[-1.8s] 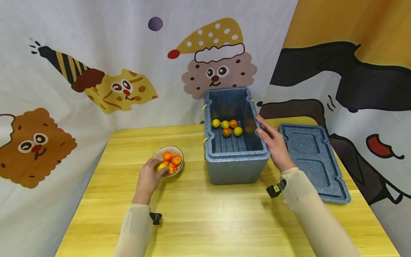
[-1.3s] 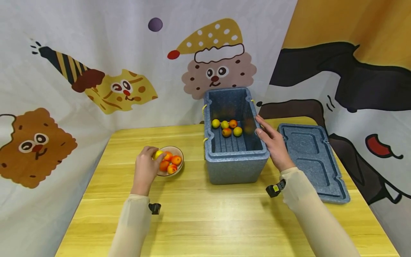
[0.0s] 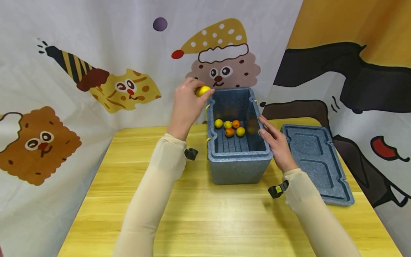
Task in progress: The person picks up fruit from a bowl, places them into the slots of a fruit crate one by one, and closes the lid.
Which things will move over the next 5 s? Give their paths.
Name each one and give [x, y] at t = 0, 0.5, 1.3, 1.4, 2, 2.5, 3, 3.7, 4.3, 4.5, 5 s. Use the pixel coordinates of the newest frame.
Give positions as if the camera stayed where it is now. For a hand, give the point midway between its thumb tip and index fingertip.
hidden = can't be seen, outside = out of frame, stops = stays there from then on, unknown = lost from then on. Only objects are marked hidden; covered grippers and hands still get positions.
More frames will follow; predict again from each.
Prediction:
yellow lemon: [204, 91] [224, 88] [232, 88] [232, 88] [229, 91] [221, 131] stops
left hand: [211, 89] [232, 86] [237, 87] [237, 87] [233, 91] [229, 84] [231, 85] [227, 89] [208, 110] [201, 119] [186, 139]

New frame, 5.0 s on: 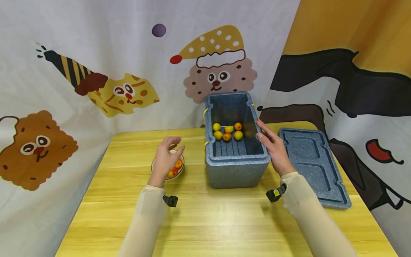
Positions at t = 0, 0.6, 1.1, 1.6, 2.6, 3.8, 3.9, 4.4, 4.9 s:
orange-red peach: [169, 158] [169, 158] hidden hidden [166, 159] [170, 151] [170, 147] [181, 123] [201, 94]
left hand: [184, 143] [178, 157] [179, 162] [179, 165] [180, 166] [171, 150] [171, 145] [183, 120] [204, 92]

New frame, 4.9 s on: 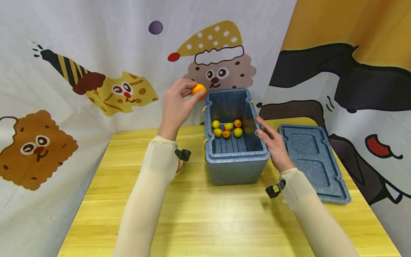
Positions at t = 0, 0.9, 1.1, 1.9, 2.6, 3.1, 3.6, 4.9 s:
orange-red peach: [199, 91] [228, 81] [230, 85] [230, 96] [218, 139] stops
left hand: [202, 90] [230, 79] [232, 83] [232, 93] [223, 90] [221, 91] [216, 97] [184, 139]

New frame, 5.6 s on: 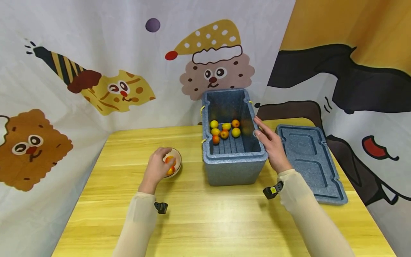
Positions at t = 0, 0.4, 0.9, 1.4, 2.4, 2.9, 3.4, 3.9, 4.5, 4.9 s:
small orange: [170, 161] [170, 161] [170, 161] [172, 161] [172, 159] [168, 152] [171, 138] [187, 111] [205, 95] [213, 87]
left hand: [174, 155] [172, 158] [172, 159] [174, 161] [174, 160] [171, 152] [174, 136] [190, 111] [209, 94] [217, 87]

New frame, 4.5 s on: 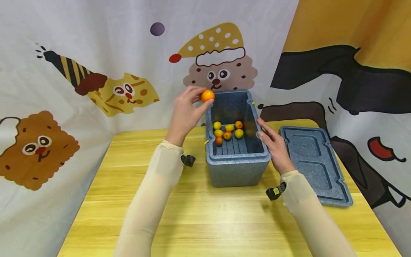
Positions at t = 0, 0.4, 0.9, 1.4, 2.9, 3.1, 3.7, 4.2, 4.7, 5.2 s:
small orange: [207, 96] [216, 89] [226, 91] [231, 93] hidden hidden hidden hidden hidden hidden
left hand: [212, 95] [220, 89] [231, 90] [236, 93] [224, 95] [221, 96] [195, 113] [179, 131] [174, 145] [173, 157]

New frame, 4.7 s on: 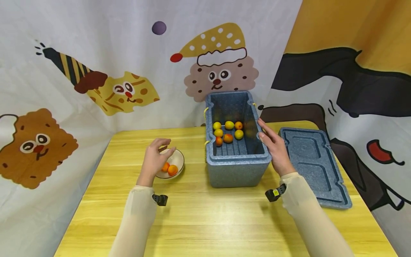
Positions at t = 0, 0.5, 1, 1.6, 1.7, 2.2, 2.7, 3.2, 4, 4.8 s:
small orange: [165, 167] [165, 167] [165, 167] [170, 167] [170, 167] [174, 166] [174, 166] [171, 160] [178, 125] [208, 101]
left hand: [174, 145] [173, 157] [174, 164] [177, 167] [177, 167] [178, 167] [178, 167] [174, 159] [183, 125] [214, 101]

